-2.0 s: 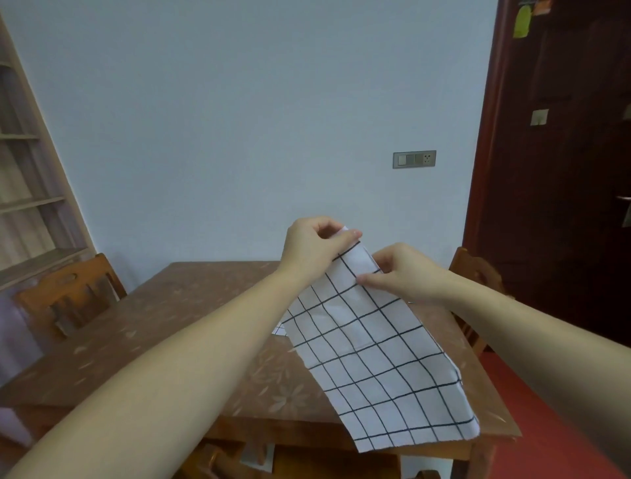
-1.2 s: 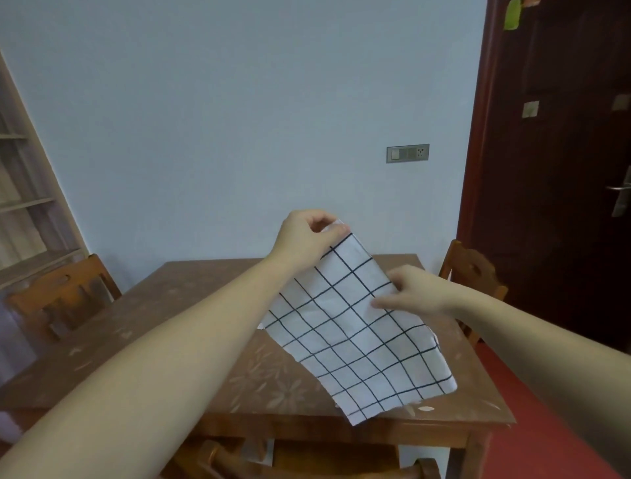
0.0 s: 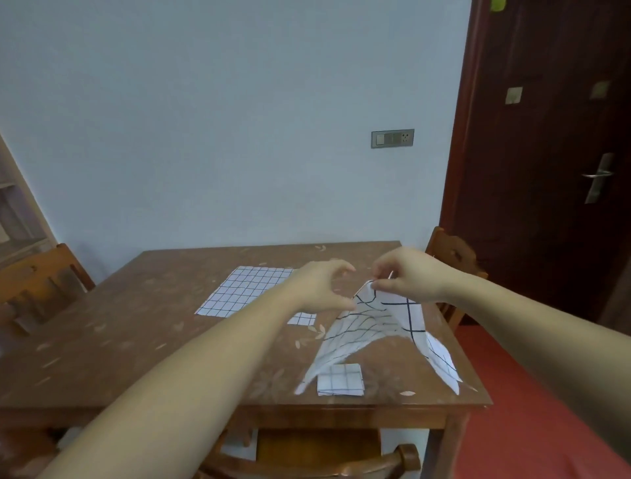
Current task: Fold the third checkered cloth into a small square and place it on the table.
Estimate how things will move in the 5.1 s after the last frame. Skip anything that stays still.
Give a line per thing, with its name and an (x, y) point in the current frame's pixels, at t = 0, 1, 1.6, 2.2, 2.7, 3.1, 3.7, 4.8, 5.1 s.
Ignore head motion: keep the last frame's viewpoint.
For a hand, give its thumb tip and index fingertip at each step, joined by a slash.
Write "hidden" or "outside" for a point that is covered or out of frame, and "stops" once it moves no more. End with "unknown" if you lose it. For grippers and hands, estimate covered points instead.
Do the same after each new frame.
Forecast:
white cloth with black checks: (383, 321) (389, 322) (341, 333) (342, 323) (346, 325) (362, 309) (364, 300) (340, 310) (342, 301)
left hand: (355, 305)/(355, 276) (357, 299)/(335, 308) (340, 258)/(339, 270) (328, 274)/(328, 279) (342, 261)/(342, 264) (342, 276)/(332, 241) (329, 254)/(326, 254) (338, 237)/(344, 244) (335, 226)/(344, 241)
right hand: (370, 284)/(380, 290) (384, 218)/(373, 222) (352, 310)/(352, 284) (355, 299)/(355, 299) (342, 274)/(341, 279) (354, 261)/(347, 260) (383, 218)/(391, 242) (350, 247)/(356, 256) (353, 242)/(360, 256)

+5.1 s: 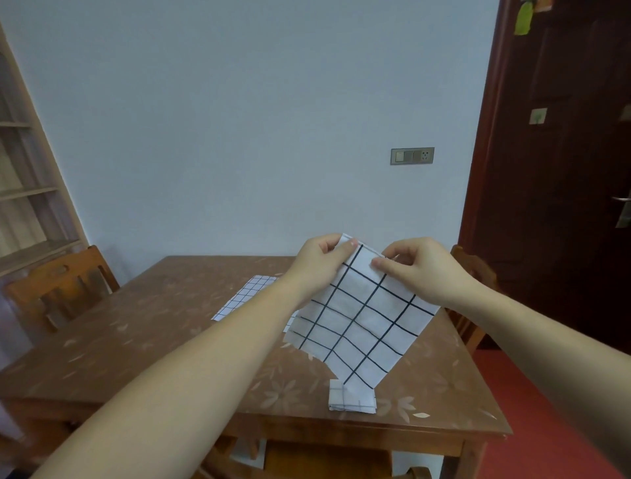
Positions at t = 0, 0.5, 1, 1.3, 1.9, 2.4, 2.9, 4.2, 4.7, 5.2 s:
white cloth with black checks: (359, 314) (365, 315) (360, 319) (355, 291) (372, 288) (369, 286) (359, 285) (368, 294) (367, 292) (360, 318)
left hand: (355, 240)/(362, 255) (359, 252)/(354, 270) (357, 256)/(357, 266) (329, 235)/(332, 249) (342, 265)/(342, 270) (341, 260)/(342, 265) (334, 258)/(336, 260) (331, 265)/(322, 238) (324, 267)/(329, 266) (331, 303)/(327, 295)
right hand: (371, 256)/(378, 270) (399, 237)/(399, 255) (390, 248)/(394, 263) (397, 243)/(397, 265) (403, 252)/(392, 261) (403, 267)/(394, 260) (397, 282)/(386, 265) (405, 266)/(397, 255) (407, 267)/(405, 265) (390, 275)/(390, 282)

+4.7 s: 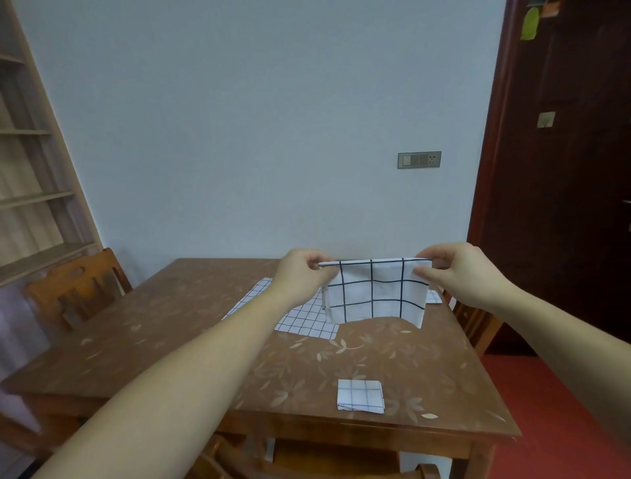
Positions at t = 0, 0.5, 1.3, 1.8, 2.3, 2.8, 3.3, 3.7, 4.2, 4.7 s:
white cloth with black checks: (376, 290) (368, 315) (367, 304) (364, 297) (375, 292) (387, 275) (385, 261) (396, 272) (381, 275) (399, 315)
left hand: (334, 267)/(339, 266) (340, 302)/(336, 294) (364, 257)/(367, 268) (353, 238)/(359, 243) (342, 226)/(357, 234) (367, 271)/(371, 273) (361, 268)/(368, 265) (351, 267)/(360, 259) (355, 258)/(361, 274) (371, 286)/(374, 292)
right hand: (414, 266)/(412, 265) (398, 274)/(398, 281) (392, 261)/(395, 264) (397, 251)/(391, 261) (385, 253)/(378, 260) (394, 259)/(388, 264) (408, 272)/(392, 269) (415, 264)/(407, 262) (424, 267)/(397, 274) (374, 262)/(386, 292)

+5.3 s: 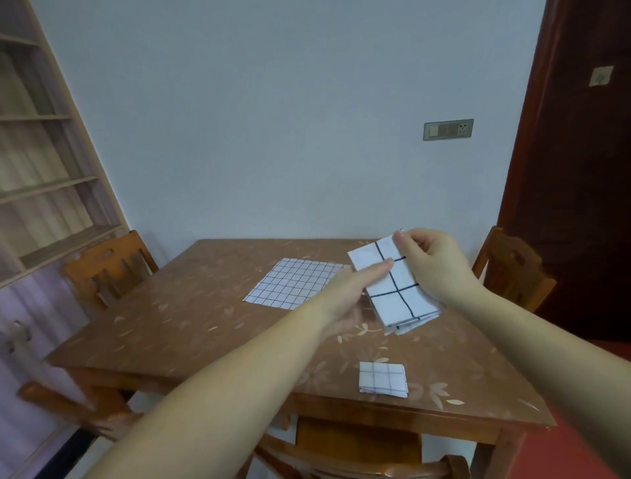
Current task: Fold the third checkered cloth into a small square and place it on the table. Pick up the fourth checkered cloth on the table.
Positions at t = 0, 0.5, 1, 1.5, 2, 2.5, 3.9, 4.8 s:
white cloth with black checks: (394, 283) (340, 276) (220, 284) (167, 303) (181, 313) (186, 353) stops
left hand: (395, 265)/(401, 267) (337, 291)/(340, 285) (196, 299)/(202, 304) (148, 319)/(149, 320) (162, 326)/(165, 328) (161, 366)/(162, 368) (218, 302)/(223, 296) (293, 293)/(290, 286)
right hand: (396, 230)/(408, 260) (353, 290)/(348, 295) (225, 299)/(223, 306) (164, 320)/(164, 321) (182, 321)/(182, 324) (186, 360)/(193, 360) (262, 305)/(267, 310) (323, 297)/(334, 293)

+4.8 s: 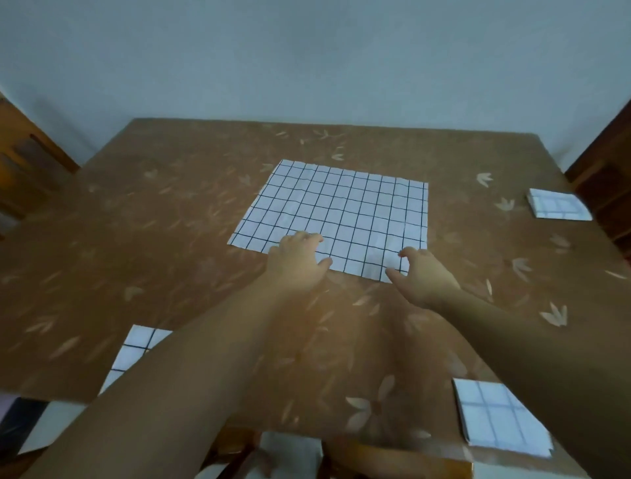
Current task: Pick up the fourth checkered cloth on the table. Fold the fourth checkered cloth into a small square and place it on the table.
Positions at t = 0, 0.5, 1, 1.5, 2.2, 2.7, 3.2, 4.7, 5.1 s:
white cloth with black checks: (342, 215) (341, 216) (338, 228) (344, 275) (240, 339) (219, 433) outside outside outside
left hand: (330, 255)/(320, 236) (323, 239)/(304, 220) (321, 254)/(311, 237) (327, 282)/(315, 298) (228, 263)/(244, 256) outside unknown
right hand: (388, 265)/(400, 251) (363, 246)/(386, 225) (375, 257)/(380, 240) (365, 315)/(362, 320) (299, 285)/(288, 191) outside/(265, 399) unknown

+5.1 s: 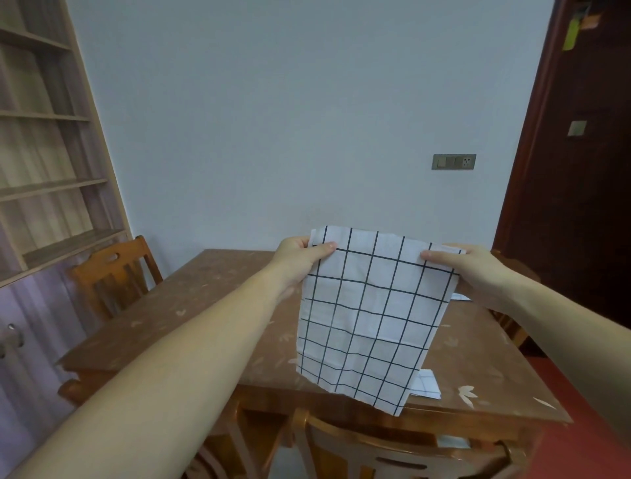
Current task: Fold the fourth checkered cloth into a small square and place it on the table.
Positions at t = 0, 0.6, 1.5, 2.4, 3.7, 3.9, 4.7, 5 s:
white cloth with black checks: (373, 316) (363, 315) (377, 317) (347, 324) (361, 318) (355, 318) (363, 300) (366, 300)
left hand: (334, 246)/(336, 249) (321, 233)/(327, 238) (330, 256)/(327, 259) (314, 250)/(318, 252) (324, 269)/(327, 270) (321, 267)/(321, 270) (315, 253)/(314, 245) (313, 260)/(314, 248)
right hand: (421, 255)/(415, 255) (420, 249)/(413, 249) (430, 240)/(422, 245) (427, 220)/(410, 239) (407, 286)/(409, 283) (414, 282)/(421, 269) (437, 262)/(434, 252) (427, 251)/(424, 242)

